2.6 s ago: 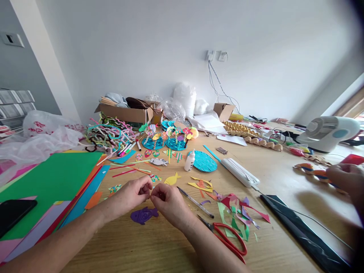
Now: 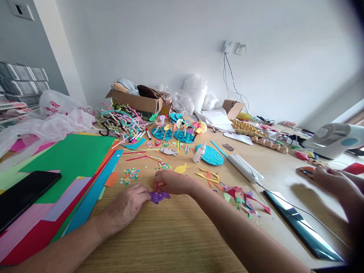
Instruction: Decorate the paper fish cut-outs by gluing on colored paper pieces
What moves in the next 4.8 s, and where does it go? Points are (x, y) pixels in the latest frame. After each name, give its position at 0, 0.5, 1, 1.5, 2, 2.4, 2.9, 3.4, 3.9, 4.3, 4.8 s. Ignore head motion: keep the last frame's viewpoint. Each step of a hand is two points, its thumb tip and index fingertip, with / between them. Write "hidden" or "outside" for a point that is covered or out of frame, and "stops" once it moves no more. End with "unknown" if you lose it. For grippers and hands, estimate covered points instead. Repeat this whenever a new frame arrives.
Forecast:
left hand: (143, 196)/(153, 203) (143, 196)/(152, 202) (143, 195)/(152, 202) (143, 195)/(152, 202) (142, 196)/(152, 202) (142, 196)/(152, 202) (142, 196)/(152, 202) (140, 198)/(152, 204) (155, 162)/(157, 165) (160, 161)/(162, 164) (161, 162)/(163, 166)
right hand: (160, 191)/(157, 194) (158, 191)/(155, 193) (158, 191)/(155, 193) (158, 193)/(155, 193) (160, 189)/(156, 192) (159, 191)/(155, 194) (159, 191)/(154, 195) (164, 185)/(160, 190) (159, 209)/(161, 208) (156, 216)/(163, 216) (147, 226)/(161, 218)

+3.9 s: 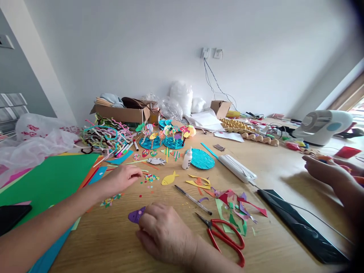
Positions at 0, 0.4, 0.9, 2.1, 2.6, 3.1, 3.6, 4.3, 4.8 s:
small green paper dot: hidden hidden hidden hidden (152, 168) (150, 176) (144, 185) (144, 192) (142, 200)
left hand: (137, 176)/(141, 179) (146, 173)/(149, 177) (147, 174)/(151, 178) (150, 173)/(153, 177) (149, 171)/(150, 171) (151, 178)/(149, 177) (143, 189)/(142, 187) (142, 193)/(142, 194) (134, 202)/(134, 205)
right hand: (137, 233)/(141, 231) (134, 242)/(143, 240) (122, 257)/(142, 243) (128, 247)/(142, 244) (139, 241)/(144, 241) (159, 188)/(157, 187) (148, 188)/(146, 190) (147, 194)/(146, 197) (149, 200)/(144, 205)

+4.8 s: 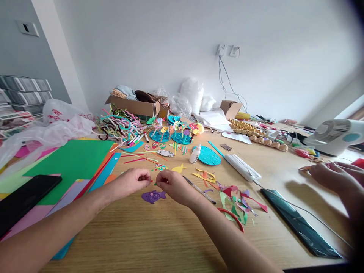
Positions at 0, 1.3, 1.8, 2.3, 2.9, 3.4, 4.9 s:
left hand: (148, 184)/(148, 187) (138, 197)/(148, 201) (138, 197)/(149, 202) (137, 197)/(148, 202) (136, 197)/(148, 202) (138, 198)/(147, 202) (144, 204)/(156, 203)
right hand: (161, 184)/(157, 188) (155, 193)/(152, 198) (152, 194)/(152, 197) (154, 193)/(152, 196) (151, 194)/(151, 196) stops

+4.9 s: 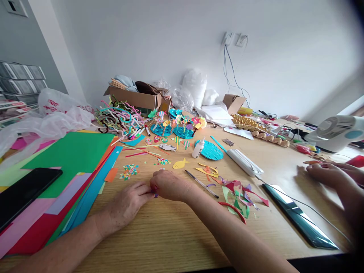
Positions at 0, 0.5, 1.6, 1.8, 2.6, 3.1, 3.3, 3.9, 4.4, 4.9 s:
left hand: (148, 197)/(159, 197) (147, 197)/(157, 199) (141, 193)/(155, 198) (140, 194)/(156, 198) (139, 195)/(156, 197) (141, 194)/(156, 196) (140, 194)/(156, 197) (135, 190)/(150, 193) (151, 166)/(157, 171) (160, 156)/(162, 160)
right hand: (156, 190)/(155, 192) (157, 188)/(156, 188) (156, 187)/(154, 189) (155, 187)/(154, 188) (155, 186)/(153, 187) (155, 190)/(153, 193) (155, 188)/(151, 189) (168, 170)/(164, 174) (173, 194)/(171, 198) (162, 207)/(164, 209)

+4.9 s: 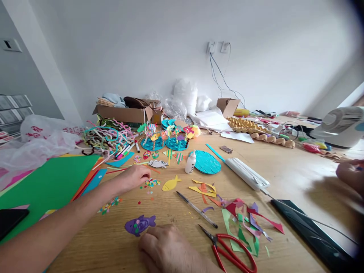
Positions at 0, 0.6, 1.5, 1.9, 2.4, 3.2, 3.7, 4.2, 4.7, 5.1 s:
left hand: (146, 177)/(149, 181) (148, 175)/(150, 180) (152, 176)/(155, 181) (150, 175)/(153, 180) (151, 175)/(153, 179) (151, 177)/(154, 181) (156, 182)/(159, 185) (153, 174)/(155, 179) (144, 183)/(148, 186) (145, 185)/(148, 189)
right hand: (143, 251)/(146, 255) (143, 254)/(147, 255) outside outside outside outside outside outside stops

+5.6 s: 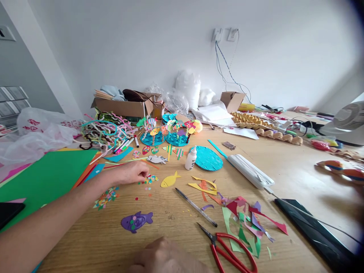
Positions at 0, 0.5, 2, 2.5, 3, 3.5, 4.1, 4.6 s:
tiny colored paper dot: hidden (148, 178) (136, 208) (143, 212) (138, 222) stops
left hand: (143, 178)/(143, 181) (143, 178)/(146, 181) (133, 208)/(132, 207) (126, 211)/(131, 213) (106, 226)/(121, 234) (114, 224)/(122, 235) stops
right hand: outside outside (141, 208)/(138, 214) (147, 213)/(142, 219) (142, 224)/(138, 228) (143, 223)/(139, 227) (143, 223)/(140, 226) (144, 224)/(140, 224)

